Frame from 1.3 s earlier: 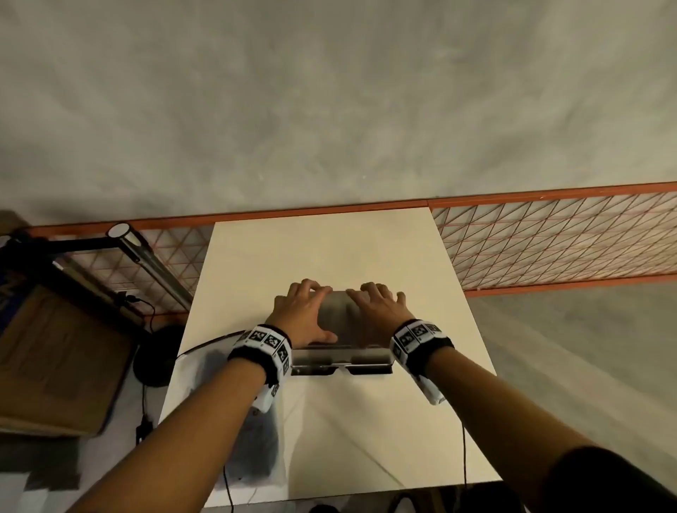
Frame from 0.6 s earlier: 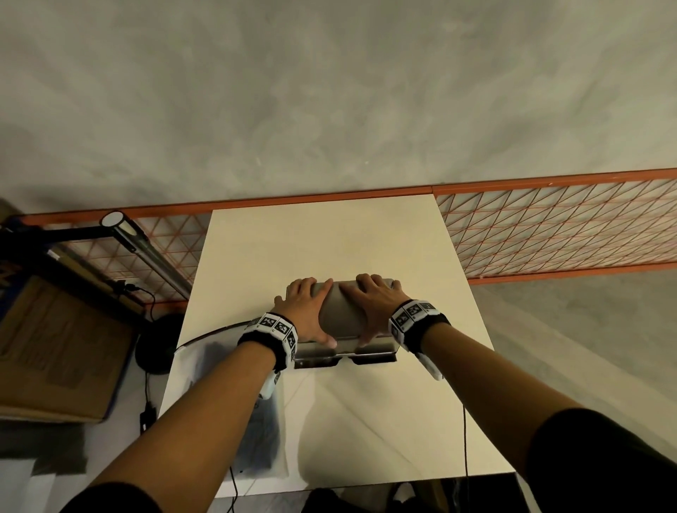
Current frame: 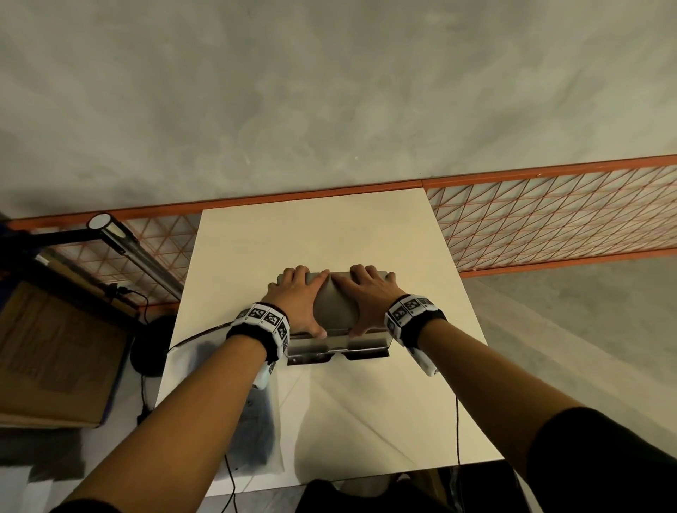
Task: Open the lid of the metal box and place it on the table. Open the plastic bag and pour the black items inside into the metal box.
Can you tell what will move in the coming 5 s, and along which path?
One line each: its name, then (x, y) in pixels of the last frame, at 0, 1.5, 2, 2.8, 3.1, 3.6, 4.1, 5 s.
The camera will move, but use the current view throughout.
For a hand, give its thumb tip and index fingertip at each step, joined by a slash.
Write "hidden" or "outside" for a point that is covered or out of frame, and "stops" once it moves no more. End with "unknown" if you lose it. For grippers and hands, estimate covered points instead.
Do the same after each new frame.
curved metal lid: (334, 301) (442, 418) (443, 419) (443, 418) (445, 418) (458, 417) stops
translucent zip plastic bag: (231, 405) (231, 405) (231, 405) (231, 405) (231, 405) (219, 405) (221, 403) (221, 366)
bundle of black straws: (239, 409) (239, 409) (239, 409) (239, 409) (239, 409) (221, 410) (219, 407) (220, 381)
left hand: (326, 337)/(324, 272) (434, 461)/(435, 391) (431, 461)/(434, 391) (435, 459)/(434, 388) (385, 404)/(379, 384) (219, 394)/(204, 383) (219, 397)/(172, 400) (228, 392)/(217, 374)
right hand: (349, 343)/(334, 276) (479, 474)/(446, 388) (479, 469)/(445, 388) (471, 464)/(444, 386) (405, 412)/(403, 387) (270, 404)/(282, 393) (242, 396)/(264, 392) (235, 388)/(244, 355)

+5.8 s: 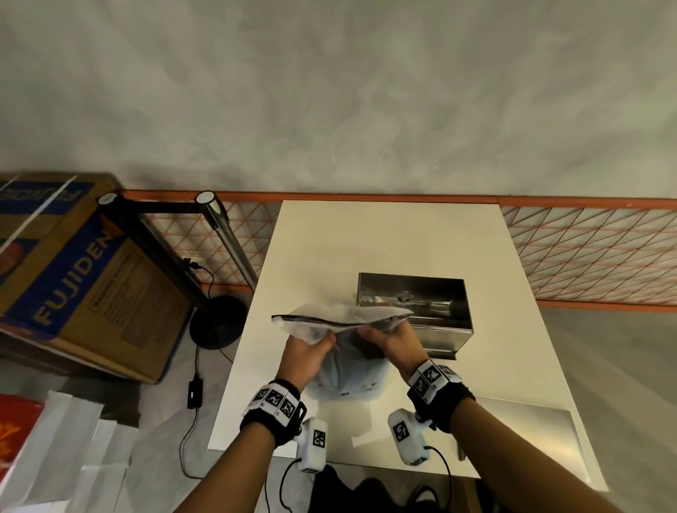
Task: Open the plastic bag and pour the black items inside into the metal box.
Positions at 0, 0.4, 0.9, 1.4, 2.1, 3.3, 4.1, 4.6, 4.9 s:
translucent zip plastic bag: (347, 349) (360, 346) (365, 339) (375, 335) (385, 340) (380, 342) stops
bundle of black straws: (350, 358) (361, 355) (369, 347) (389, 349) (388, 351) (381, 352) stops
left hand: (333, 334)/(330, 318) (330, 312)/(331, 325) (329, 302)/(328, 308) (424, 291)/(423, 285) (382, 289)/(382, 291) (356, 289)/(355, 291) (338, 294)/(342, 290) (332, 293)/(341, 294) (342, 301)/(354, 299)
right hand: (360, 330)/(361, 321) (398, 306)/(395, 329) (426, 299)/(420, 300) (427, 292)/(421, 294) (445, 296)/(440, 297) (400, 287)/(401, 287) (371, 292)/(372, 291) (373, 297)/(367, 294) (381, 298)/(380, 298)

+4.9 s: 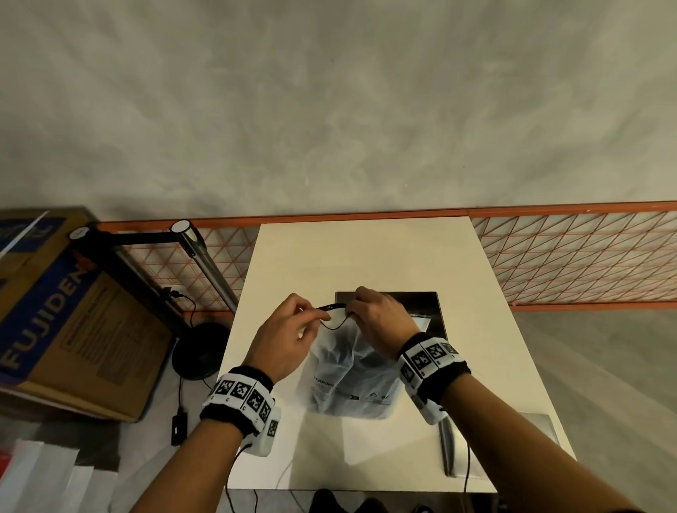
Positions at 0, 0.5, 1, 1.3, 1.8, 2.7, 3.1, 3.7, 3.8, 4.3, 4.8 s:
translucent zip plastic bag: (357, 362) (349, 363) (353, 352) (353, 355) (353, 353) (352, 372) (354, 372) (356, 381) (354, 380) stops
bundle of black straws: (355, 373) (349, 372) (351, 364) (354, 363) (353, 341) (352, 364) (353, 358) (356, 369) (355, 368) (354, 374) (354, 365)
left hand: (315, 322)/(327, 320) (299, 311)/(304, 317) (299, 314)/(306, 293) (312, 322)/(303, 286) (317, 343)/(320, 311) (317, 337)/(308, 346) (337, 336)/(310, 328) (328, 347)/(333, 359) (323, 342)/(329, 353) (335, 324)/(341, 350) (346, 336)/(344, 330)
right hand: (354, 316)/(353, 316) (389, 312)/(402, 324) (416, 307)/(397, 306) (403, 322)/(389, 322) (388, 328)/(374, 319) (380, 335)/(383, 337) (383, 333)/(377, 334) (380, 350)/(376, 354) (371, 343)/(365, 339) (366, 338)/(372, 353) (372, 332)/(372, 347)

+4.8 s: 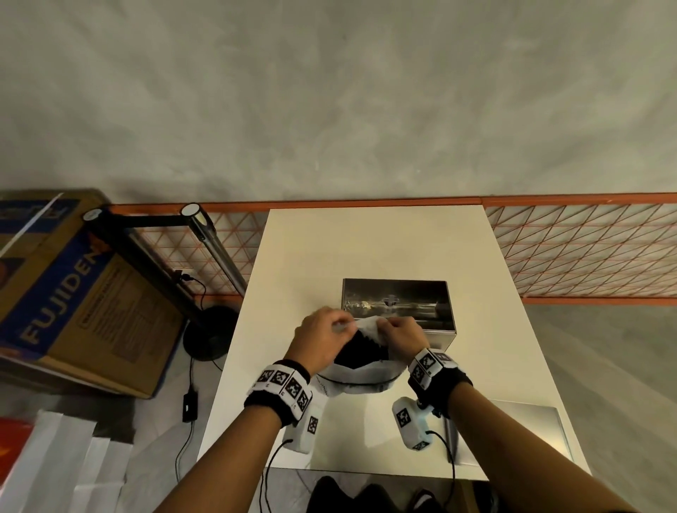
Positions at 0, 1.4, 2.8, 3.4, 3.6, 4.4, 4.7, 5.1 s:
translucent zip plastic bag: (360, 363) (363, 349) (370, 367) (374, 375) (374, 384) (378, 369) (376, 382) (372, 375)
bundle of black straws: (361, 352) (362, 334) (370, 370) (376, 381) (376, 387) (381, 356) (379, 356) (374, 346)
left hand: (353, 323)/(351, 316) (349, 359)/(356, 352) (337, 351)/(346, 343) (351, 344)/(354, 356) (351, 349)/(351, 360) (339, 366)/(349, 353) (337, 375)/(347, 356) (334, 357)/(347, 343)
right hand: (380, 320)/(379, 335) (382, 324)/(400, 350) (394, 342)/(393, 347) (397, 324)/(393, 348) (395, 340)/(393, 353) (416, 359)/(409, 356) (425, 366)/(413, 357) (415, 368)/(404, 347)

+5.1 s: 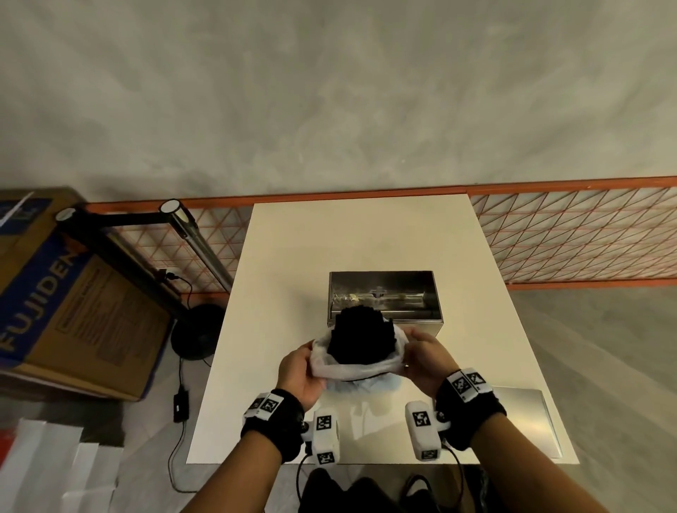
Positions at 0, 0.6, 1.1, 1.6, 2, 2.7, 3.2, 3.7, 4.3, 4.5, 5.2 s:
translucent zip plastic bag: (360, 367) (363, 373) (367, 372) (369, 366) (350, 379) (363, 363) (444, 284) (422, 290) (411, 299) stops
bundle of black straws: (362, 338) (363, 344) (367, 346) (356, 345) (338, 356) (352, 341) (388, 267) (375, 287) (372, 297) stops
left hand: (322, 351)/(334, 337) (335, 387)/(316, 335) (343, 375)/(341, 337) (359, 384)/(338, 330) (334, 385)/(327, 341) (352, 368)/(344, 310) (390, 301)/(371, 257) (368, 300)/(377, 277) (353, 267)/(373, 277) (351, 269)/(372, 279) (355, 271)/(373, 276)
right hand: (403, 358)/(391, 338) (396, 395)/(395, 349) (383, 379)/(387, 339) (360, 370)/(364, 356) (348, 376)/(348, 352) (364, 374)/(364, 356) (405, 282)/(400, 236) (399, 288)/(391, 264) (393, 314)/(389, 282) (389, 310)/(389, 282) (396, 325)/(390, 281)

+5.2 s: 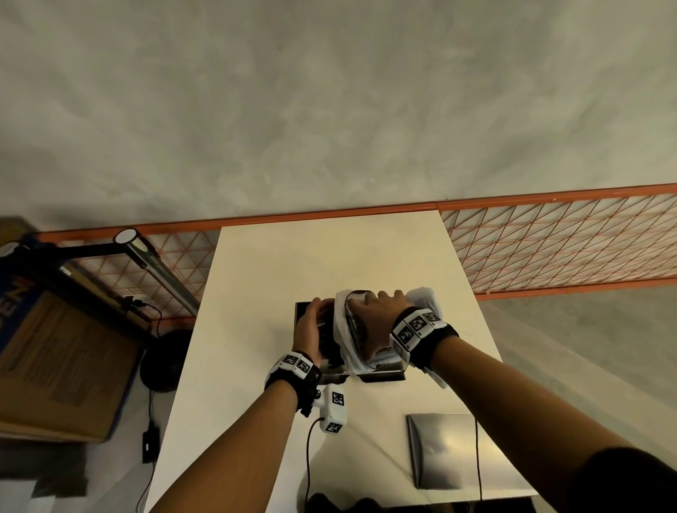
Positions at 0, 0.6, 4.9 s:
translucent zip plastic bag: (381, 332) (381, 323) (372, 313)
left hand: (321, 302)/(340, 306) (319, 302)/(337, 309) (327, 318)/(329, 319)
right hand: (362, 362)/(356, 313) (356, 333)/(357, 297) (382, 304)/(395, 294)

